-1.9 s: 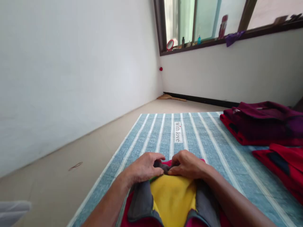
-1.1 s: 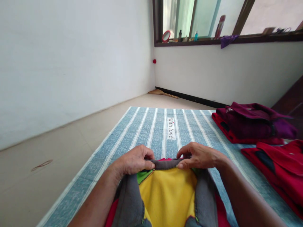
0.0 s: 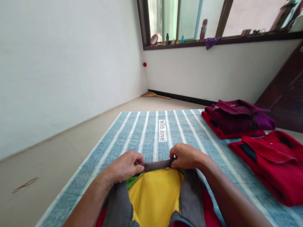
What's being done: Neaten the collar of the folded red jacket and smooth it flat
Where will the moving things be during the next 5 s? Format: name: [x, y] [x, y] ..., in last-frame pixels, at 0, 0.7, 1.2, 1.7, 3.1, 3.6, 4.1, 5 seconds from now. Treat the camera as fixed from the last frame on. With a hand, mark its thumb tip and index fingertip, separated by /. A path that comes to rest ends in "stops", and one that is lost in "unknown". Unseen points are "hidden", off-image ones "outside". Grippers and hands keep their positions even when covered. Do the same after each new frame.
folded red jacket with grey collar and yellow lining: [157, 209] [164, 207] [165, 207] [164, 207] [164, 209] [164, 214] [162, 226] outside
left hand: [142, 169]/[142, 170] [171, 172]/[173, 176] [180, 165]/[176, 171] [174, 165]/[175, 160] [181, 159]/[174, 166] [181, 158]/[172, 171] [177, 163]/[171, 174] [115, 185]/[118, 188]
right hand: [175, 166]/[171, 162] [178, 154]/[176, 151] [185, 157]/[181, 157] [186, 161]/[184, 161] [193, 165]/[188, 164] [188, 174]/[186, 169] [186, 192]/[184, 185] [169, 178]/[164, 176]

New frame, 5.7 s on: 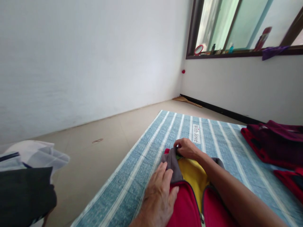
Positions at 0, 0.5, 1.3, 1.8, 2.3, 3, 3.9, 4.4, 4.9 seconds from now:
folded red jacket with grey collar and yellow lining: [195, 199] [196, 201] [194, 200] [195, 197] [196, 205] [196, 218] outside outside outside
left hand: [173, 187]/[174, 172] [174, 189]/[176, 180] [167, 156]/[167, 159] [166, 156]/[166, 158] [172, 161]/[181, 156] [176, 172]/[177, 164] outside/[204, 219] outside/[207, 226] outside
right hand: [179, 150]/[173, 149] [179, 149]/[174, 146] [176, 172]/[170, 153] [176, 173]/[174, 162] [178, 172]/[174, 163] [214, 210]/[207, 194] outside [236, 195]/[248, 212] unknown

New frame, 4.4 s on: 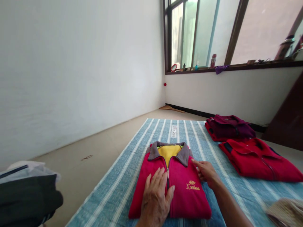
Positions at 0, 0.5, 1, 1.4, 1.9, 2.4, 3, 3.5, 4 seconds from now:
left hand: [170, 187]/[169, 173] [170, 187]/[169, 173] [170, 185]/[169, 172] [170, 185]/[169, 172] [186, 191]/[176, 169] [190, 194]/[177, 172] [192, 197]/[178, 171] [194, 198]/[180, 171] [201, 211]/[183, 173]

